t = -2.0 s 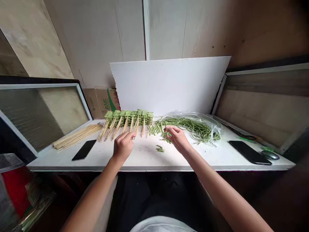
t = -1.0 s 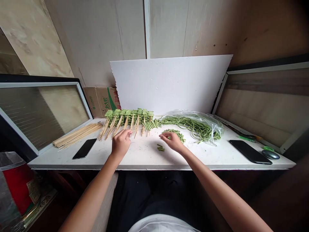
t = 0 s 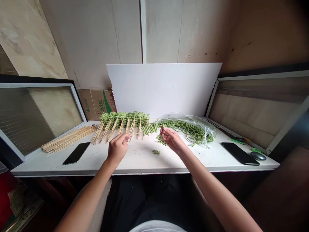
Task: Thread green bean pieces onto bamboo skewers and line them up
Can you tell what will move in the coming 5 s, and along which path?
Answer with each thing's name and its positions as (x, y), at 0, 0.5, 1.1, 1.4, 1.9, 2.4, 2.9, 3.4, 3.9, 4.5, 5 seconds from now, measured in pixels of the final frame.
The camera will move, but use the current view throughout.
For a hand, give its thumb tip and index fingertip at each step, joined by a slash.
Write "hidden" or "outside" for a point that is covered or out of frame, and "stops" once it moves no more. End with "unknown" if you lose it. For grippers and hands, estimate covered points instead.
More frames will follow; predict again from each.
bamboo skewer loaded with bean pieces: (145, 131) (147, 132) (147, 133) (146, 133) (146, 133) (146, 134) (146, 135) (146, 134) (146, 137) (135, 151) (134, 152)
green bean piece: (162, 128) (161, 129) (161, 129) (161, 130) (160, 131) (158, 134) (158, 134) (157, 132) (157, 135) hidden hidden
left hand: (122, 140)/(130, 138) (123, 140)/(132, 139) (125, 140)/(132, 139) (124, 141)/(132, 139) (124, 142)/(132, 140) (122, 142)/(131, 139) (123, 142)/(132, 139) (123, 142)/(132, 139) (125, 141)/(132, 141) (128, 147)/(128, 150) (135, 149)/(132, 150)
right hand: (164, 128)/(161, 129) (163, 128)/(161, 128) (163, 129)/(161, 129) (163, 129)/(161, 130) (162, 130)/(161, 131) (160, 132)/(160, 134) (159, 133)/(159, 134) (157, 135)/(157, 135) (154, 138)/(156, 139) (150, 153)/(142, 149) (139, 161)/(138, 154)

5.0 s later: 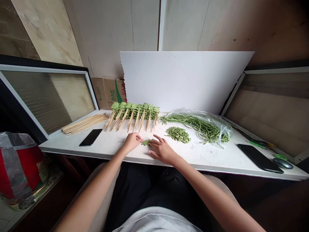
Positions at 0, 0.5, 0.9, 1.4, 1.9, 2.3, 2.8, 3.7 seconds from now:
bamboo skewer loaded with bean pieces: (143, 142) (143, 142) (144, 143) (144, 142) (144, 142) (143, 142) (143, 142) (143, 135)
left hand: (144, 140)/(141, 140) (147, 142)/(141, 141) (147, 142)/(142, 141) (148, 140)/(142, 141) (150, 142)/(142, 141) (149, 143)/(142, 141) (130, 144)/(129, 140) (125, 136)/(126, 137)
right hand: (149, 152)/(147, 145) (148, 152)/(147, 145) (147, 155)/(148, 146) (150, 151)/(150, 135) (149, 150)/(149, 136) (147, 154)/(147, 138) (161, 136)/(160, 128) (169, 130)/(168, 127)

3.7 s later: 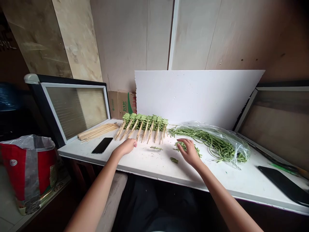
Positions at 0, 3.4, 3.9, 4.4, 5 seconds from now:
bamboo skewer loaded with bean pieces: (151, 147) (126, 121) (125, 121) hidden hidden
left hand: (134, 147)/(134, 148) (134, 128)/(131, 127) (131, 123)/(128, 126) (95, 137)/(94, 137) (92, 140)/(93, 140)
right hand: (178, 145)/(177, 141) (173, 150)/(171, 148) stops

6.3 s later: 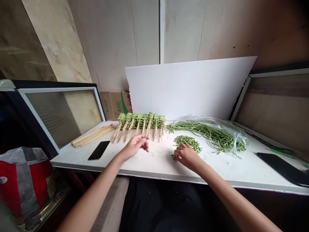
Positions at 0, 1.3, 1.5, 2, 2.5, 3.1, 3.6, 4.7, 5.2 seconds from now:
bamboo skewer: (151, 137) (166, 141) (166, 141) (167, 141) (166, 141) (166, 142) (167, 142) (167, 147) (169, 149)
green bean piece: (174, 156) (191, 133) (191, 134) (191, 134) (190, 135) (190, 135) (192, 133) (177, 142) (171, 148)
left hand: (146, 138)/(148, 139) (151, 147)/(143, 154) (151, 147)/(143, 154) (152, 147)/(148, 154) (152, 148)/(148, 155) (152, 147)/(150, 153) (149, 148)/(150, 149) (155, 151)/(153, 159) (161, 156)/(156, 164)
right hand: (176, 155)/(176, 158) (195, 132)/(189, 133) (194, 133)/(190, 133) (194, 133)/(191, 134) (193, 133)/(190, 134) (192, 134)/(189, 135) (194, 133)/(191, 133) (180, 143)/(178, 144) (174, 149)/(172, 149)

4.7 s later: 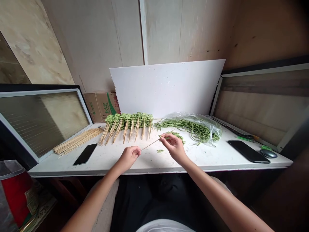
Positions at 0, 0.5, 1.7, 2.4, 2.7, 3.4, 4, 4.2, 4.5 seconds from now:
bamboo skewer: (152, 144) (154, 145) (152, 145) (153, 149) (153, 147) (150, 141) (151, 141) (150, 138) (154, 138)
green bean piece: (160, 138) (155, 143) (154, 143) (155, 146) (156, 144) (151, 140) (152, 140) (150, 138) (152, 140)
green bean piece: (160, 150) (160, 150) (160, 150) (160, 150) (160, 150) (160, 150) (160, 149) (163, 138) (171, 129)
left hand: (141, 148)/(139, 156) (146, 152)/(142, 161) (145, 151)/(146, 153) (147, 154)/(145, 161) (147, 151)/(146, 156) (144, 148)/(144, 155) (145, 149)/(145, 155) (142, 146)/(143, 149) (140, 146)/(143, 150)
right hand: (161, 139)/(161, 140) (157, 144)/(155, 144) (155, 145)/(155, 143) (157, 147)/(155, 145) (157, 146)/(155, 144) (163, 151)/(163, 152) (160, 147)/(160, 148) (163, 138)/(163, 139) (173, 130)/(171, 131)

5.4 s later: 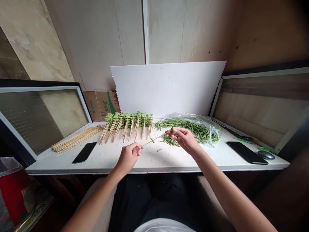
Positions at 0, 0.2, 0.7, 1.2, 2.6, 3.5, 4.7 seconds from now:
bamboo skewer: (154, 140) (154, 140) (154, 140) (152, 138) (151, 140) (149, 144) (145, 137)
green bean piece: (152, 140) (152, 141) (151, 141) (152, 139) (149, 141) (152, 143) (145, 136)
green bean piece: (172, 130) (172, 130) (170, 132) (169, 130) (163, 135) (156, 142) (147, 135)
left hand: (139, 145)/(143, 151) (138, 146)/(142, 150) (135, 147)/(141, 149) (137, 145)/(139, 146) (133, 149)/(138, 151) (134, 148)/(140, 149) (133, 142)/(136, 144)
right hand: (174, 129)/(169, 130) (173, 130)/(170, 131) (172, 132)/(169, 132) (170, 130)/(169, 131) (165, 135)/(164, 136) (156, 143)/(156, 143) (158, 148)/(156, 146)

